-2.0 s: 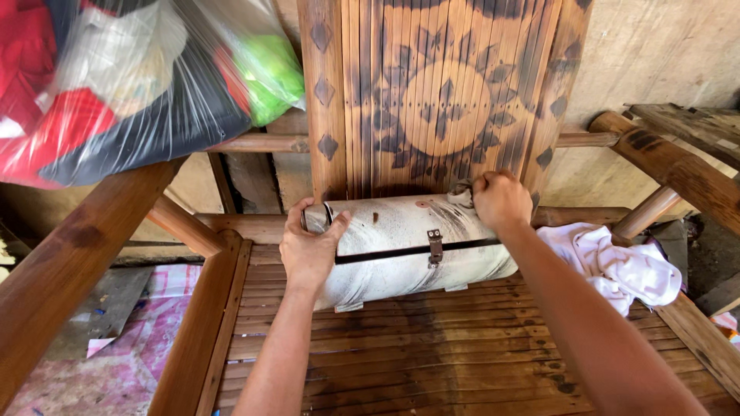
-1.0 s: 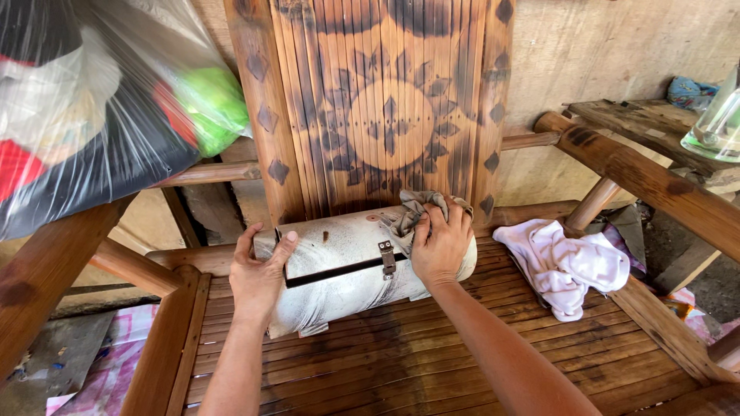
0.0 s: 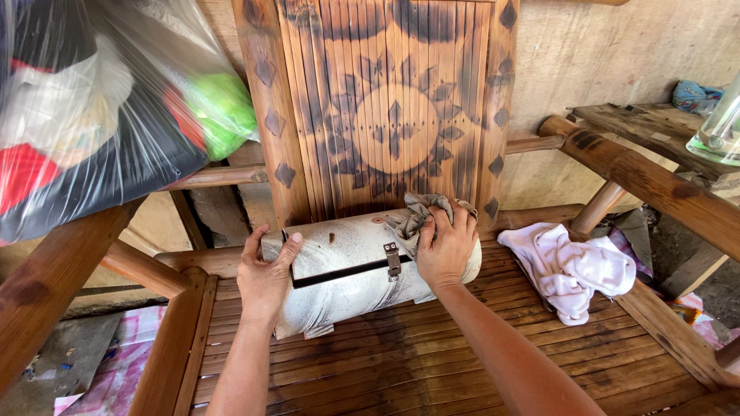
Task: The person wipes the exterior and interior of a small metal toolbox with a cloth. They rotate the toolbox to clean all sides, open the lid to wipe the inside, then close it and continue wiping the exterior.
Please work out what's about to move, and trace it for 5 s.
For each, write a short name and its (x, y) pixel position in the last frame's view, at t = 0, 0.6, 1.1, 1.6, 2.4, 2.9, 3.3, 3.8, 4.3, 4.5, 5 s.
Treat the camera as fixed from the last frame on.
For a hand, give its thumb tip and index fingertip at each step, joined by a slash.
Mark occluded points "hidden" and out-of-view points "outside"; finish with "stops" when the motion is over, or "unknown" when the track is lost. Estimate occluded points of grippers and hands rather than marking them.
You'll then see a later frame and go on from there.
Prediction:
gray cleaning cloth: (422, 214) (421, 213) (424, 213) (423, 213) (422, 212) (422, 218) (435, 242) (441, 280) (432, 291) (465, 294) (441, 196)
left hand: (302, 237)/(268, 228) (301, 237)/(267, 228) (302, 237)/(269, 229) (301, 236)/(267, 228) (300, 236)/(267, 227) (314, 246)/(265, 222) (312, 250)/(270, 227) (310, 248)/(273, 228) stops
right hand: (430, 220)/(432, 210) (430, 220)/(431, 210) (430, 220)/(432, 210) (431, 219)/(432, 209) (431, 219)/(432, 208) (431, 228)/(437, 209) (446, 256)/(444, 230) (445, 289)/(455, 255) (446, 293)/(441, 263) (488, 272)/(488, 261) (459, 185)/(460, 165)

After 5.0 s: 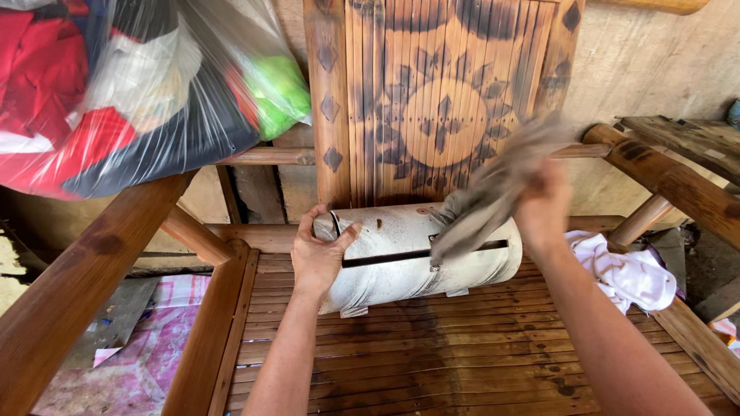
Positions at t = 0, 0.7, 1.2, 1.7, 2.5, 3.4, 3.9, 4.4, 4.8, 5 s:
gray cleaning cloth: (495, 191) (357, 213) (409, 234) (429, 217) (331, 259) (340, 267) (396, 220) (370, 228) (425, 228) (459, 227)
left hand: (361, 230)/(324, 208) (348, 227)/(322, 208) (348, 224)/(324, 211) (344, 224)/(324, 209) (302, 229)/(323, 233) (301, 222)/(317, 226) (342, 215)/(294, 214) (343, 218)/(297, 212) stops
right hand: (515, 181)/(517, 162) (355, 216)/(361, 210) (388, 210)/(394, 213) (430, 201)/(423, 203) (321, 222)/(329, 220) (314, 203)/(327, 214) (399, 189)/(396, 192) (360, 188)/(363, 208) (416, 187)/(419, 191) (454, 187)/(458, 191)

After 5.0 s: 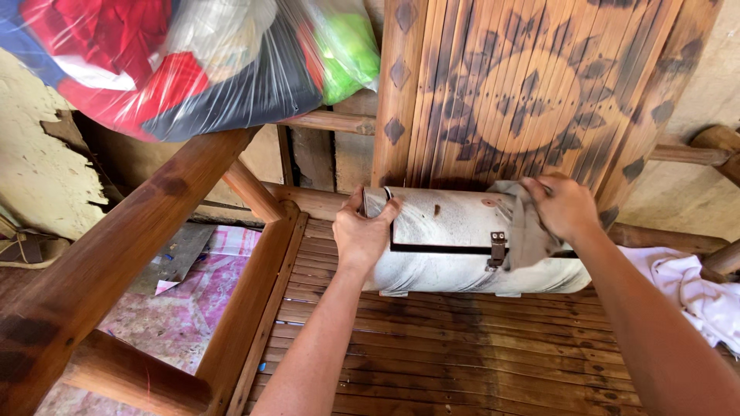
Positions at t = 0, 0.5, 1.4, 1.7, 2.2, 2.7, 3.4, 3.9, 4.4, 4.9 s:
white cylindrical toolbox: (476, 246) (479, 245) (474, 230) (470, 245) (464, 251) (476, 250) stops
gray cleaning cloth: (526, 225) (566, 249) (554, 256) (555, 260) (554, 261) (506, 289) (403, 276) (402, 257) (552, 279) (523, 221)
left hand: (400, 201)/(357, 188) (415, 208)/(370, 178) (356, 203)/(357, 213) (365, 214)/(348, 225) (429, 198)/(400, 183) (431, 207)/(412, 194) (426, 205)/(411, 193) (409, 194)/(412, 190) (423, 199)/(411, 191) (392, 190)/(407, 191)
right hand: (529, 180)/(532, 186) (576, 199)/(570, 188) (594, 230)/(610, 224) (597, 219)/(605, 216) (599, 227)/(605, 223) (533, 261)/(545, 262) (412, 287)/(427, 282) (385, 280)/(402, 270) (600, 240)/(611, 249) (491, 165)/(500, 159)

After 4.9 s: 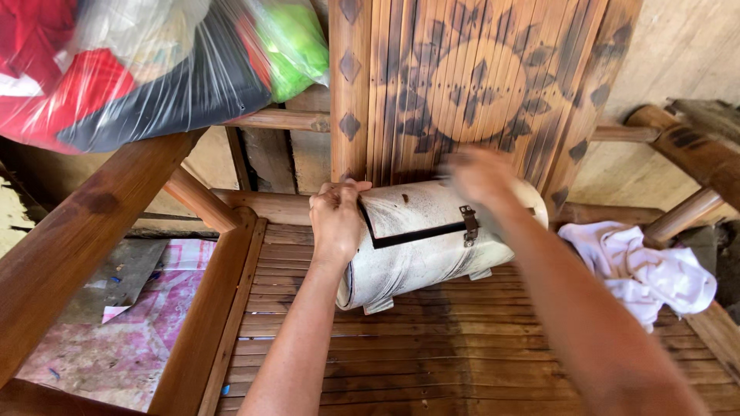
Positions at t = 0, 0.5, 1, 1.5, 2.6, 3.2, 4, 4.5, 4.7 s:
gray cleaning cloth: (480, 208) (355, 217) (373, 232) (340, 234) (367, 287) (523, 231) (564, 185) (463, 180) (394, 185)
left hand: (347, 185)/(363, 186) (321, 195)/(332, 192) (309, 195)/(321, 203) (327, 198)/(340, 212) (319, 201)/(333, 213) (394, 219)/(388, 195) (403, 206)/(367, 171) (392, 166)/(364, 163) (390, 159)/(364, 165)
right hand: (446, 155)/(454, 148) (353, 229)/(353, 211) (327, 180)/(340, 188) (336, 251)/(350, 216) (387, 325)/(358, 308) (542, 228)/(568, 202) (614, 162)/(623, 155) (502, 164)/(477, 148) (413, 178)/(398, 170)

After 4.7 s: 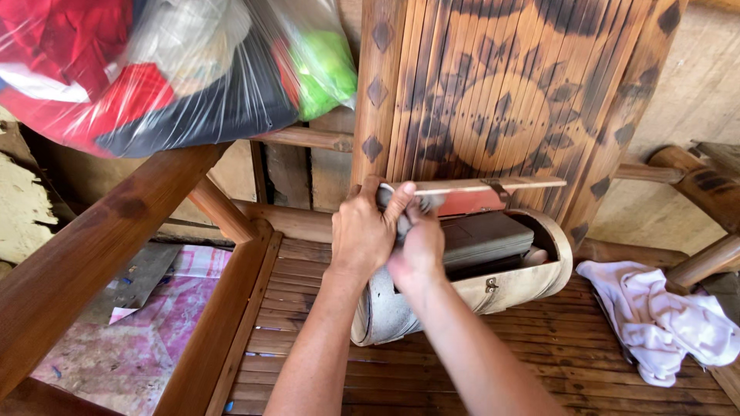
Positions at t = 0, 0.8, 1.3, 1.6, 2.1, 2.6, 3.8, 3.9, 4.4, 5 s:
gray cleaning cloth: (410, 210) (415, 201) (449, 178) (464, 181) (400, 172) (398, 153) (495, 165) (485, 162) (478, 158) (493, 160)
left hand: (412, 188)/(385, 190) (401, 182)/(382, 185) (386, 215)/(361, 157) (377, 230)/(361, 161) (376, 235)/(357, 160) (375, 237)/(350, 172) (373, 237)/(366, 173) (372, 237)/(356, 167) (374, 236)/(342, 166) (374, 236)/(350, 161)
right hand: (430, 205)/(416, 196) (425, 202)/(450, 184) (431, 168)/(479, 158) (476, 171)/(483, 164) (398, 200)/(406, 172) (378, 167)/(403, 142) (503, 167)/(500, 170) (487, 157)/(493, 156) (487, 152)/(499, 148) (499, 158)/(513, 152)

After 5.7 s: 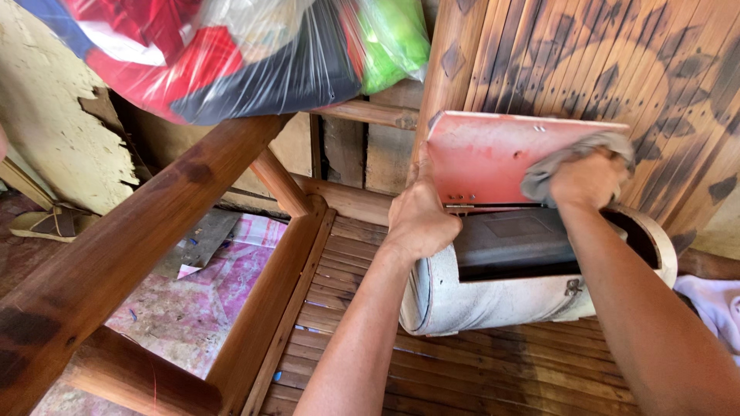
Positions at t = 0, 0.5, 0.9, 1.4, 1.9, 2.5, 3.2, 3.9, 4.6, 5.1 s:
gray cleaning cloth: (569, 162) (496, 176) (478, 178) (483, 172) (482, 186) (454, 182) (523, 182) (535, 183) (595, 174) (572, 180)
right hand: (575, 153)/(599, 153) (501, 192)/(501, 172) (493, 200)/(493, 181) (501, 195)/(481, 170) (500, 209)/(474, 189) (468, 210)/(446, 181) (527, 193)/(526, 182) (541, 191)/(543, 177) (605, 187)/(629, 171) (565, 191)/(573, 190)

